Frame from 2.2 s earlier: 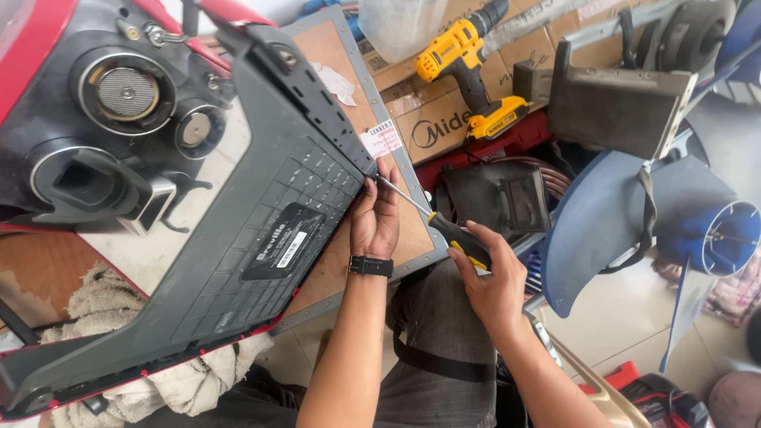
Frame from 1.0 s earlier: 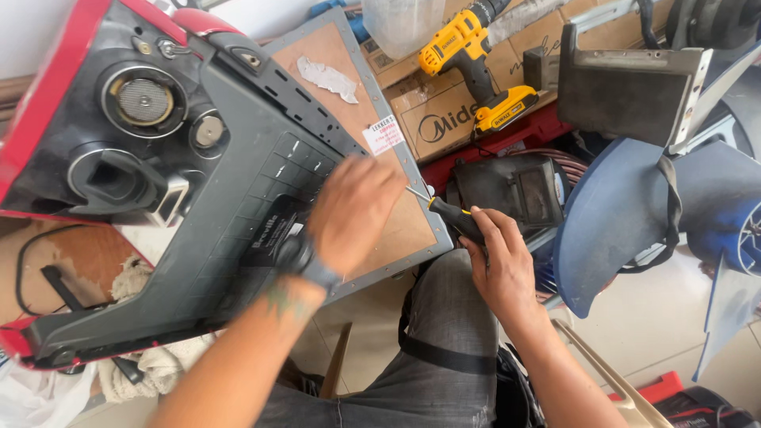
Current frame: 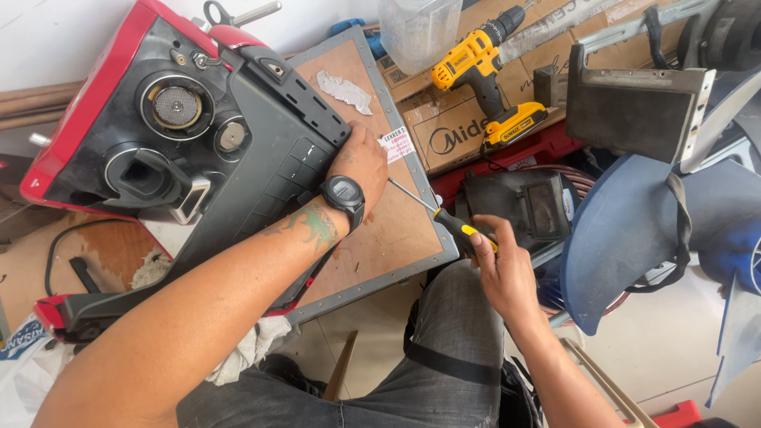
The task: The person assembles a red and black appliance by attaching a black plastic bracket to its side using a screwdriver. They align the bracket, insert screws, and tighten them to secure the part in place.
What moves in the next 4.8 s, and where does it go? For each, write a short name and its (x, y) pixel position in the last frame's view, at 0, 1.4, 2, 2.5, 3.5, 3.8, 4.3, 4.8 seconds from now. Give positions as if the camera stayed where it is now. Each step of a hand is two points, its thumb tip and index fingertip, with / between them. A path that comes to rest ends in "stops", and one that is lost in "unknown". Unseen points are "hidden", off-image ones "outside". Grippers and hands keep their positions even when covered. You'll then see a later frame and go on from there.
left hand: (376, 170)/(369, 149) (366, 141)/(337, 110) (356, 137)/(332, 117) (370, 170)/(363, 151) (370, 199)/(377, 162) (378, 168)/(376, 156) (372, 166)/(368, 153) (369, 169)/(367, 159)
right hand: (473, 236)/(479, 219) (468, 232)/(461, 231) (469, 238)/(462, 243) (454, 260)/(459, 223) (467, 236)/(468, 226) (457, 253)/(472, 229) (449, 243)/(454, 209) (448, 246)/(460, 223)

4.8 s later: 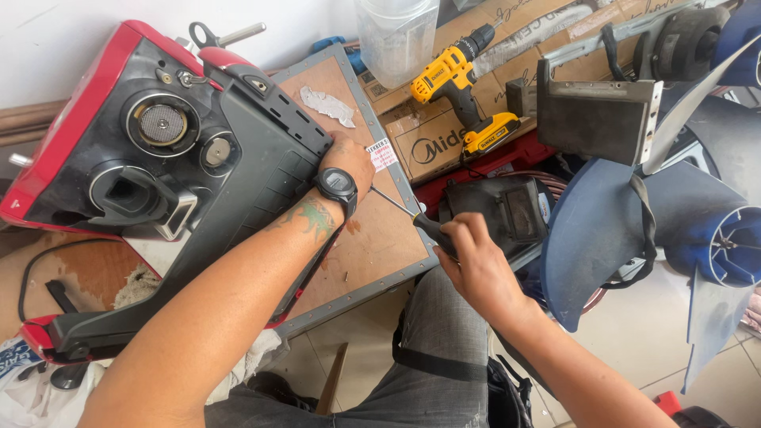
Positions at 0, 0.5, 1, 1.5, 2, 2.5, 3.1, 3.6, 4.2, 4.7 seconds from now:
red and black espresso machine: (188, 204) (183, 200) (187, 200) (183, 198) (185, 196) (187, 198) (186, 199) (189, 198) (177, 191) (185, 196)
right hand: (436, 250)/(447, 227) (432, 259)/(444, 230) (455, 212)/(449, 224) (453, 215)/(443, 229) (441, 231)/(445, 230) (434, 239)/(442, 219) (436, 241)/(444, 216) (431, 239)/(448, 214) (430, 247)/(445, 218) (432, 232)/(437, 213)

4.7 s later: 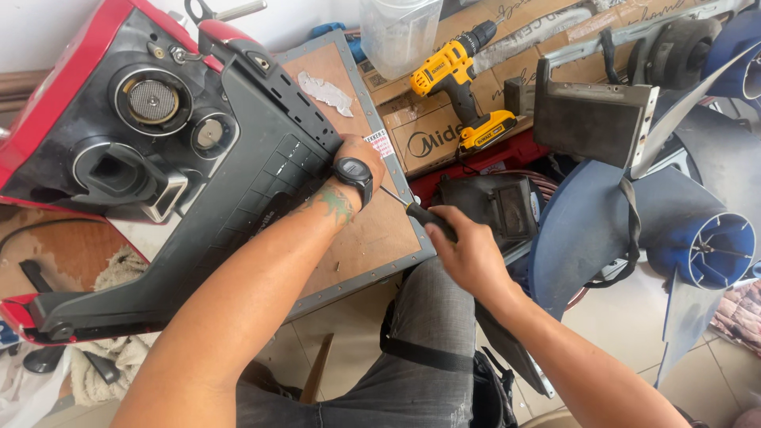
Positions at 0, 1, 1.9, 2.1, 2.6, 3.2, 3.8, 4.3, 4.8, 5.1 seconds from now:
red and black espresso machine: (178, 188) (174, 182) (180, 178) (176, 173) (194, 180) (214, 181) (200, 182) (194, 186) (193, 203) (192, 217)
black and yellow screwdriver: (417, 213) (421, 209) (311, 46) (303, 42) (405, 94) (429, 226) (429, 220) (427, 222) (424, 248) (397, 250)
left hand: (359, 183)/(361, 166) (362, 176)/(359, 172) (231, 22)/outside (236, 26)/(256, 2) (290, 80)/(273, 33) (305, 84)/outside (300, 88)/(234, 25) (298, 90)/(225, 28) unknown
right hand: (431, 229)/(435, 211) (438, 214)/(436, 224) (270, 79)/(277, 45) (272, 61)/(283, 35) (370, 118)/(387, 99) (432, 246)/(435, 217) (454, 248)/(426, 219) (429, 240)/(424, 215) (427, 273)/(440, 238) (390, 275)/(400, 242)

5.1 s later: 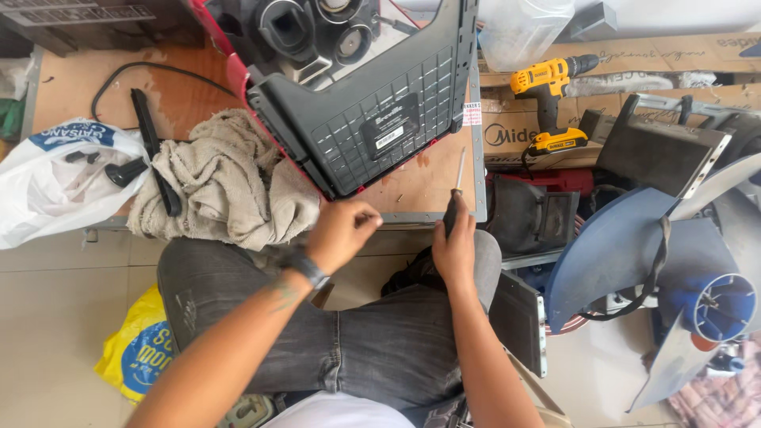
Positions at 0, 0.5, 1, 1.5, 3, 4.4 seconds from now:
red and black espresso machine: (345, 74) (345, 74) (345, 74) (345, 74) (389, 49) (405, 60)
black and yellow screwdriver: (454, 202) (453, 237) (464, 245) (471, 233) (508, 120) (508, 117)
small metal screw: (398, 197) (419, 188) (441, 177) (448, 160) (461, 68) (477, 63)
left hand: (383, 214)/(381, 212) (402, 200)/(395, 197) (431, 163)/(441, 162) (438, 161)/(446, 161) (445, 79)/(458, 72) (488, 111)/(506, 105)
right hand: (439, 223)/(460, 194) (445, 267)/(463, 236) (462, 283)/(472, 246) (468, 269)/(482, 234) (525, 166)/(526, 127) (510, 151)/(548, 126)

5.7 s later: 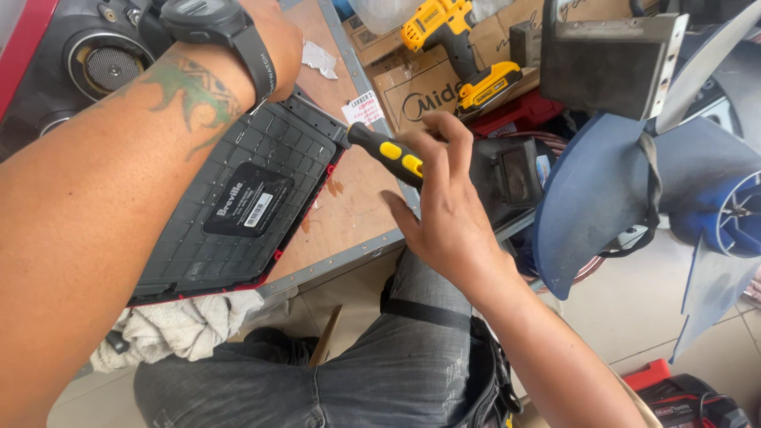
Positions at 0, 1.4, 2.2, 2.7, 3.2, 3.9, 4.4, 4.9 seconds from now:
red and black espresso machine: (178, 155) (144, 151) (140, 166) outside outside (112, 165) (123, 160) (119, 164)
black and yellow screwdriver: (363, 138) (353, 146) (377, 150) (335, 138) (368, 148) (351, 148) stops
left hand: (267, 74)/(263, 57) (288, 36)/(284, 33) outside outside (39, 304)/outside (222, 6)/outside (223, 6)/outside (217, 2)/outside
right hand: (381, 190)/(410, 136) (390, 198)/(399, 153) (412, 176)/(434, 146) (377, 174)/(383, 135) (397, 184)/(427, 144) (385, 191)/(405, 153) (373, 183)/(387, 150) (368, 190)/(385, 150)

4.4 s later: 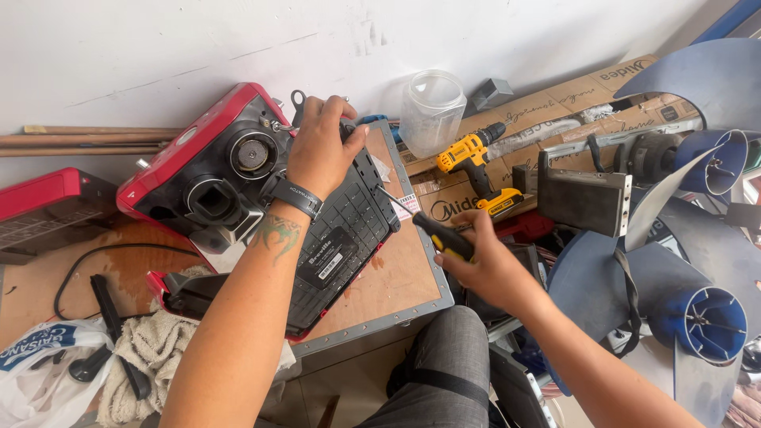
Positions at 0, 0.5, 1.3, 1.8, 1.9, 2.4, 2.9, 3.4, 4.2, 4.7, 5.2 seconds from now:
red and black espresso machine: (264, 214) (261, 216) (255, 211) (255, 213) (252, 213) (248, 209) (253, 212) (250, 211) (257, 205) (264, 201) (254, 219)
black and yellow screwdriver: (426, 224) (421, 225) (422, 215) (421, 220) (422, 221) (419, 220) (418, 225) (422, 219) (428, 216) (438, 210) (421, 332)
left hand: (365, 131)/(348, 116) (364, 129)/(346, 113) (365, 126)/(347, 113) (367, 129)/(349, 115) (367, 129)/(349, 114) (363, 126)/(349, 115) (362, 126)/(348, 117) (360, 125)/(347, 114) (372, 125)/(356, 114) (377, 120)/(361, 102) (276, 379)/(270, 386)
right hand: (444, 251)/(454, 229) (436, 256)/(448, 230) (446, 245)/(452, 222) (445, 247)/(445, 226) (439, 246)/(439, 221) (433, 238)/(427, 211) (431, 253)/(417, 216) (437, 226)/(426, 212) (432, 223)/(435, 206) (444, 223)/(442, 214) (426, 348)/(427, 330)

